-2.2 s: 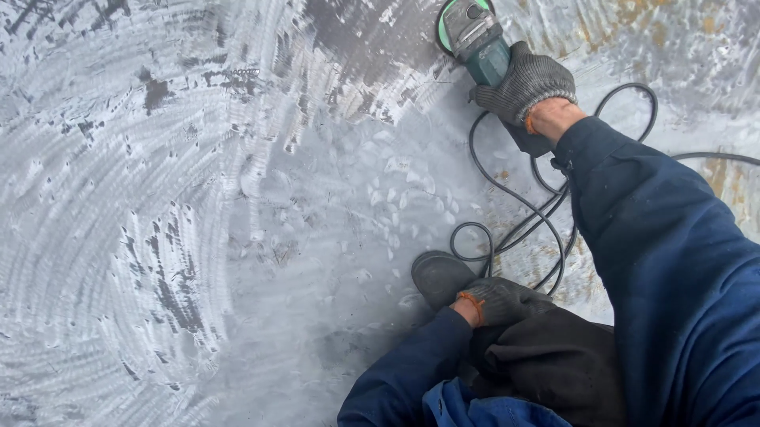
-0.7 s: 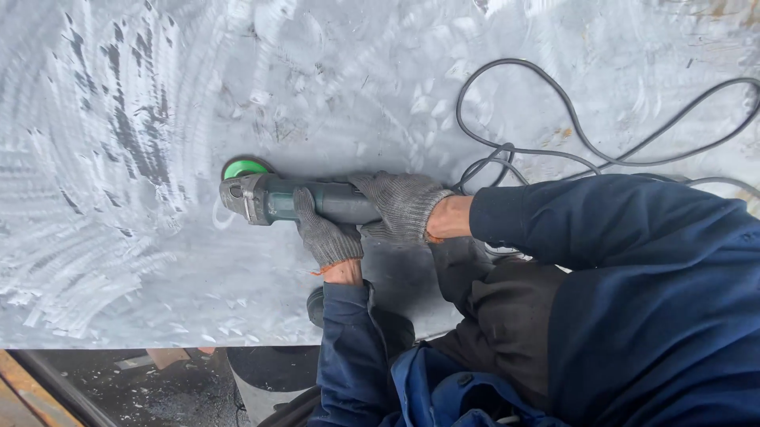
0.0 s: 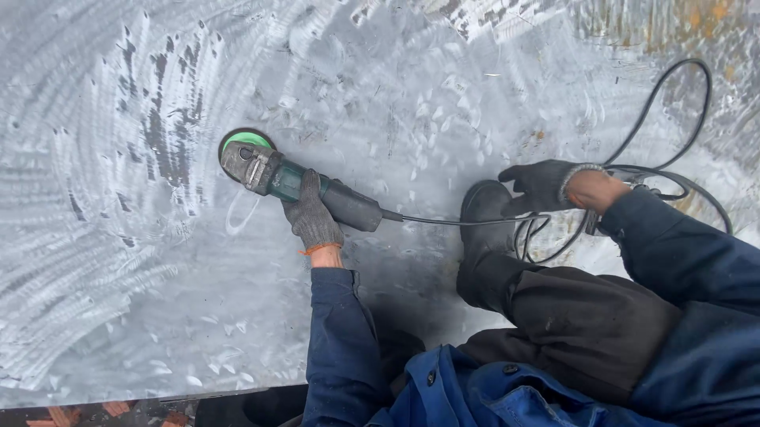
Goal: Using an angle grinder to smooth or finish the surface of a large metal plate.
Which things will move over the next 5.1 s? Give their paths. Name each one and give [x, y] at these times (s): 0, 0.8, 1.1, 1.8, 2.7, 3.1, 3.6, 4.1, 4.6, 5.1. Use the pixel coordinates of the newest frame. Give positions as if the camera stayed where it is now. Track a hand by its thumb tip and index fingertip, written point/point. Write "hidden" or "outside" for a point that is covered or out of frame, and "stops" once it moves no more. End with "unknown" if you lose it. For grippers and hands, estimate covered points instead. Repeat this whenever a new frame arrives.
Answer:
green corded angle grinder: [294, 183] [376, 159] [317, 182] [312, 196] [342, 168] [509, 57] [328, 160] [371, 118] [463, 68] [277, 222]
left hand: [312, 174]/[294, 174] [399, 161]/[391, 155] [338, 175]/[339, 171] [346, 178]/[342, 183] [381, 166]/[381, 164] [452, 182]/[436, 183] [322, 303]/[296, 290] [357, 289]/[326, 267] [353, 288]/[324, 268] [352, 294]/[323, 274]
right hand: [506, 215]/[503, 179] [413, 217]/[404, 168] [374, 224]/[363, 161] [376, 222]/[360, 174] [396, 194]/[394, 157] [486, 119]/[518, 107] [373, 203]/[380, 160] [396, 184]/[419, 143] [459, 127]/[486, 118] [327, 246]/[331, 204]

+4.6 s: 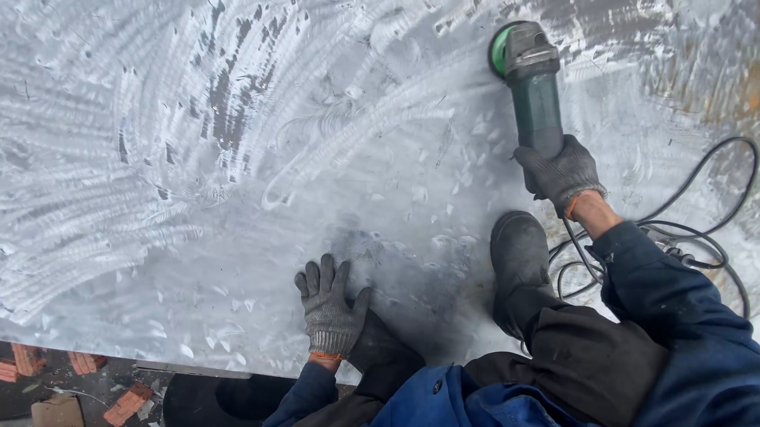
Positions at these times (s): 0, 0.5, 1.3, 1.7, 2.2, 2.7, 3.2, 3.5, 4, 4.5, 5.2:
green corded angle grinder: [534, 97] [314, 204] [313, 205] [501, 78] [308, 209] [535, 67] [412, 130] [542, 72] [396, 141] [403, 136] [584, 86]
right hand: [517, 153]/[543, 151] [359, 241]/[371, 200] [360, 243]/[370, 201] [482, 137]/[508, 140] [359, 231]/[369, 190] [508, 121]/[537, 127] [435, 189]/[464, 157] [518, 127]/[545, 138] [422, 196]/[448, 158] [425, 201]/[455, 173] [542, 137]/[559, 153]

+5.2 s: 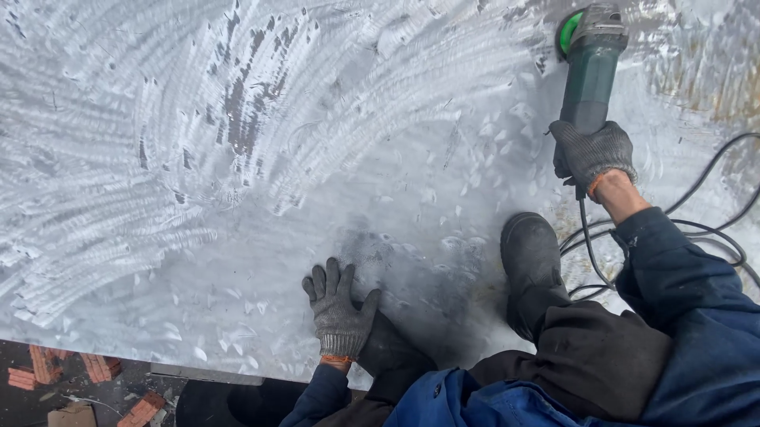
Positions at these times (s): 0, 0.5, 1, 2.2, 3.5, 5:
green corded angle grinder: [590, 74] [357, 148] [420, 109] [419, 100] [341, 164] [483, 35]
right hand: [549, 126]/[567, 143] [395, 197]/[417, 157] [437, 176]/[472, 151] [439, 158]/[473, 135] [381, 212]/[403, 174] [471, 104]/[506, 95]

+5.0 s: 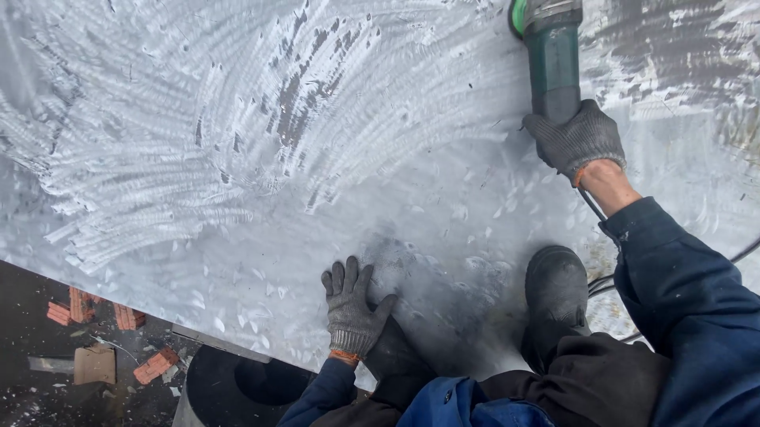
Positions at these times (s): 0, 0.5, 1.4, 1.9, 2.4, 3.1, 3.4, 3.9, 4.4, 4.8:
green corded angle grinder: [552, 57] [433, 78] [505, 30] [478, 35] [457, 51] [497, 10] [375, 128] [311, 258] [322, 238] [269, 288]
left hand: [395, 297]/[367, 265] [393, 298]/[364, 266] [395, 300]/[365, 267] [396, 300]/[367, 266] [397, 302]/[368, 268] [398, 306]/[368, 271] [389, 290]/[354, 262] [335, 260]/[331, 266] [333, 272]/[329, 266] [301, 290]/[293, 292]
right hand: [526, 125]/[564, 121] [448, 139]/[486, 119] [494, 96]/[541, 81] [481, 94]/[528, 75] [472, 115]/[514, 82] [487, 76]/[531, 67] [409, 182]/[439, 140] [382, 292]/[383, 268] [386, 285]/[392, 248] [327, 348]/[331, 311]

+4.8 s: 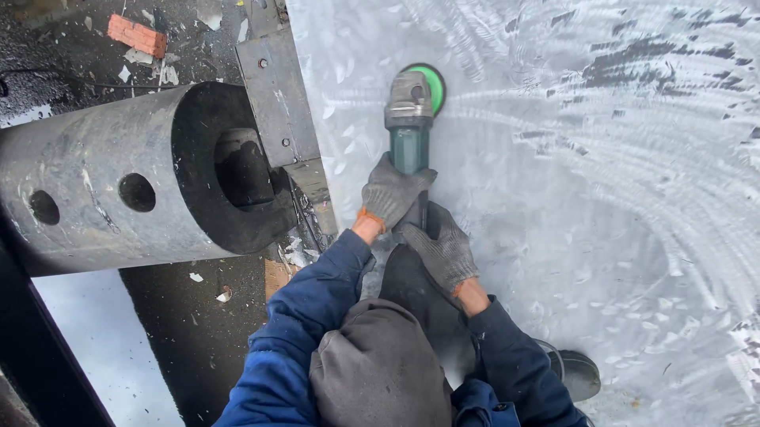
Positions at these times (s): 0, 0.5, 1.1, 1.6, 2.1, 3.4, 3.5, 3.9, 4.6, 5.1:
green corded angle grinder: [410, 140] [379, 130] [525, 177] [369, 139] [489, 177] [547, 174] [543, 172] [442, 111] [452, 98] [513, 151]
left hand: [433, 174]/[406, 162] [406, 158]/[379, 150] [518, 224]/[487, 190] [398, 160]/[367, 156] [502, 219]/[467, 197] [542, 214]/[507, 178] [538, 213]/[505, 179] [472, 145]/[434, 135] [484, 137]/[444, 123] [526, 191]/[490, 164]
right hand: [405, 234]/[423, 211] [490, 225]/[489, 215] [522, 221]/[503, 221] [510, 219]/[492, 229] [487, 228]/[483, 215] [499, 231]/[495, 217] [498, 230]/[498, 217] [447, 189]/[457, 173] [452, 174]/[460, 162] [489, 214]/[496, 204]

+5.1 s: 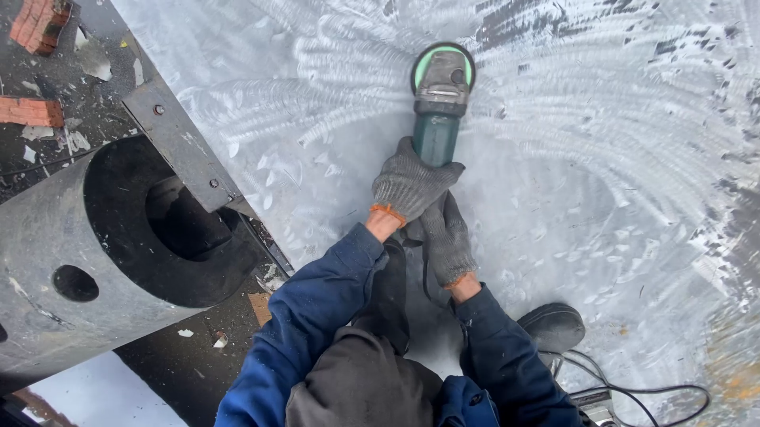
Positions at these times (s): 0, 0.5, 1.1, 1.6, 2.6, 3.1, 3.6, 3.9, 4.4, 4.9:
green corded angle grinder: [437, 132] [455, 154] [477, 184] [392, 189] [497, 212] [533, 215] [544, 202] [480, 235] [565, 204] [399, 268]
left hand: [460, 171]/[420, 150] [476, 193]/[429, 166] [491, 229]/[455, 197] [437, 218]/[413, 204] [511, 278]/[469, 232] [404, 332]/[385, 312] [387, 330]/[339, 324] [374, 328]/[329, 325] [371, 316]/[338, 307] [378, 322]/[334, 311]
right hand: [431, 203]/[438, 187] [445, 226]/[448, 209] [454, 254]/[462, 238] [420, 256]/[443, 224] [487, 226]/[477, 225] [517, 252]/[540, 210] [523, 236]/[560, 198] [475, 268]/[501, 228] [528, 225]/[573, 204] [402, 300]/[413, 259]

